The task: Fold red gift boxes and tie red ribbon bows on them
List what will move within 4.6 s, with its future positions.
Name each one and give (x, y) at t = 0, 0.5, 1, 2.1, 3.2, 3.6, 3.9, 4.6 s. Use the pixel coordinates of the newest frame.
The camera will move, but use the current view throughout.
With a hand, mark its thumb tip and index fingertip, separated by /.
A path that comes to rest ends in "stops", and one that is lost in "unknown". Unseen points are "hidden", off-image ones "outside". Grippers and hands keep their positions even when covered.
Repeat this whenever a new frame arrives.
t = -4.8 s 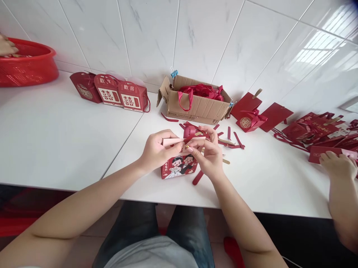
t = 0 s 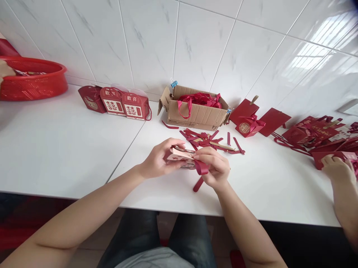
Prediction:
bride-and-groom printed gift box: (182, 158) (186, 166) (194, 163) (189, 144) (186, 138) (252, 137) (254, 136) (250, 126)
left hand: (186, 164)/(186, 145) (186, 163)/(186, 150) (188, 160)/(185, 148) (182, 147)/(179, 140) (174, 133)/(178, 134) (175, 137)/(174, 135) (175, 139)/(170, 133) (163, 138)/(155, 125)
right hand: (200, 163)/(194, 161) (196, 155)/(195, 152) (197, 149)/(198, 144) (209, 136)/(199, 138) (194, 146)/(194, 138) (243, 143)/(257, 145) (244, 144)/(261, 148) (241, 148)/(246, 138)

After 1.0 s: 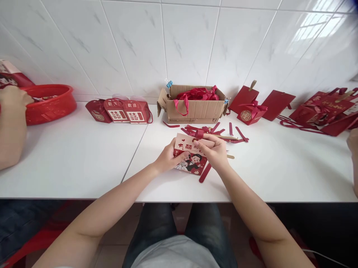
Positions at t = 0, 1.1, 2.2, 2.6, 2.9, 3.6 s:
bride-and-groom printed gift box: (191, 155) (187, 138) (183, 133) (250, 123) (252, 122) (247, 113)
left hand: (189, 154)/(186, 143) (183, 142)/(179, 137) (173, 130)/(177, 131) (175, 134)/(175, 133) (175, 137)/(170, 131) (165, 137)/(156, 126)
right hand: (194, 142)/(196, 138) (206, 129)/(198, 132) (192, 140)/(193, 133) (244, 130)/(259, 130) (245, 131)/(263, 133) (244, 135)/(248, 125)

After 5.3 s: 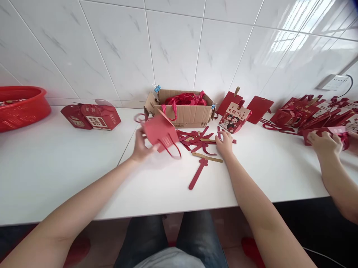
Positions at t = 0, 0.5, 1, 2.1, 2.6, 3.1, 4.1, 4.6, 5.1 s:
red double-happiness gift box with cord handles: (160, 132) (176, 146) (173, 149) (171, 136) (171, 136) (171, 136) (170, 138) (164, 145) (165, 146)
long red satin ribbon: hidden hidden hidden hidden hidden (274, 74) (220, 146) (195, 179) (182, 178)
left hand: (160, 141)/(147, 129) (168, 157)/(173, 141) (164, 153)/(166, 134) (161, 148)/(161, 140) (161, 149)/(161, 141) (161, 148)/(161, 141) (180, 124)/(170, 118) (161, 144)/(168, 134) (160, 142)/(167, 138)
right hand: (217, 136)/(216, 134) (204, 137)/(205, 131) (191, 150)/(188, 146) (198, 127)/(197, 125) unknown

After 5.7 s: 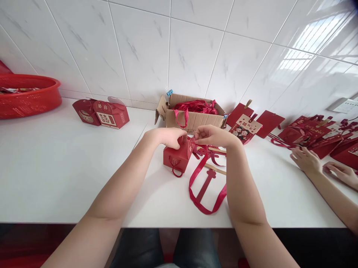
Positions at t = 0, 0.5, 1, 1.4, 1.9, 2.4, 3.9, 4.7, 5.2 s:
red double-happiness gift box with cord handles: (177, 155) (177, 154) (176, 154) (175, 151) (181, 153) (180, 152) (184, 151) (182, 156) (181, 159)
long red satin ribbon: (192, 190) (191, 186) (190, 182) (190, 171) (191, 165) (192, 165) (191, 148) (180, 140) (183, 144)
right hand: (197, 144)/(197, 141) (192, 144)/(194, 140) (190, 134)/(194, 136) (183, 125)/(184, 135) (186, 122)/(188, 133) (180, 133)/(182, 142) (194, 149)/(187, 133) (187, 135)/(193, 136) (180, 143)/(190, 137)

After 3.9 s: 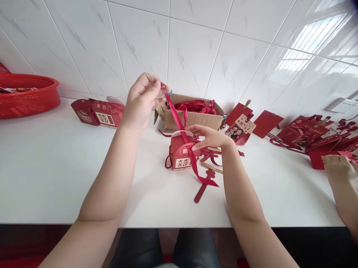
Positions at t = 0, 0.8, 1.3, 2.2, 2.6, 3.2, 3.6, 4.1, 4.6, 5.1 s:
red double-happiness gift box with cord handles: (183, 151) (180, 156) stops
long red satin ribbon: (189, 147) (179, 140) (182, 144) (181, 137) (178, 134) (176, 128) (177, 121) (173, 122) stops
left hand: (162, 82)/(166, 84) (180, 149)/(181, 133) (186, 156)/(183, 140) (169, 144)/(166, 141) (171, 114)/(167, 115) (177, 87)/(176, 97) (185, 80)/(179, 88) (180, 75)/(175, 79) (180, 67)/(174, 73) (186, 70)/(180, 76)
right hand: (192, 149)/(185, 133) (186, 135)/(191, 136) (179, 143)/(188, 137) (192, 130)/(193, 124) (201, 117)/(202, 113) (217, 100)/(225, 96) (220, 90)/(228, 78) (215, 77)/(216, 81) (208, 81)/(210, 85) (209, 78)/(213, 84)

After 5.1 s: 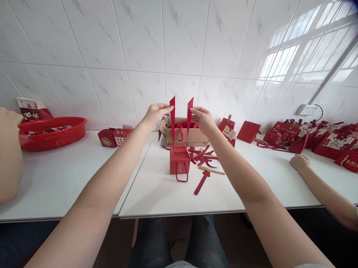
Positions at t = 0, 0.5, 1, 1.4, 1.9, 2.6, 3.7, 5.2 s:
red double-happiness gift box with cord handles: (180, 160) (180, 160) (180, 160) (178, 162) (180, 162) (180, 162) (184, 166) (185, 166)
long red satin ribbon: (173, 134) (180, 121) (179, 121) (184, 125) (182, 128) (182, 148) (184, 153) (186, 151)
left hand: (176, 107)/(174, 109) (185, 109)/(183, 107) (184, 108)/(182, 107) (182, 122)/(184, 116) (185, 112)/(182, 119) (154, 135)/(153, 135) (155, 153)/(150, 145) (185, 153)/(185, 149)
right hand: (189, 109)/(193, 111) (179, 112)/(180, 112) (177, 112)/(181, 116) (183, 113)/(181, 115) (186, 117)/(181, 121) (214, 154)/(211, 157) (219, 153)/(221, 142) (190, 151)/(186, 151)

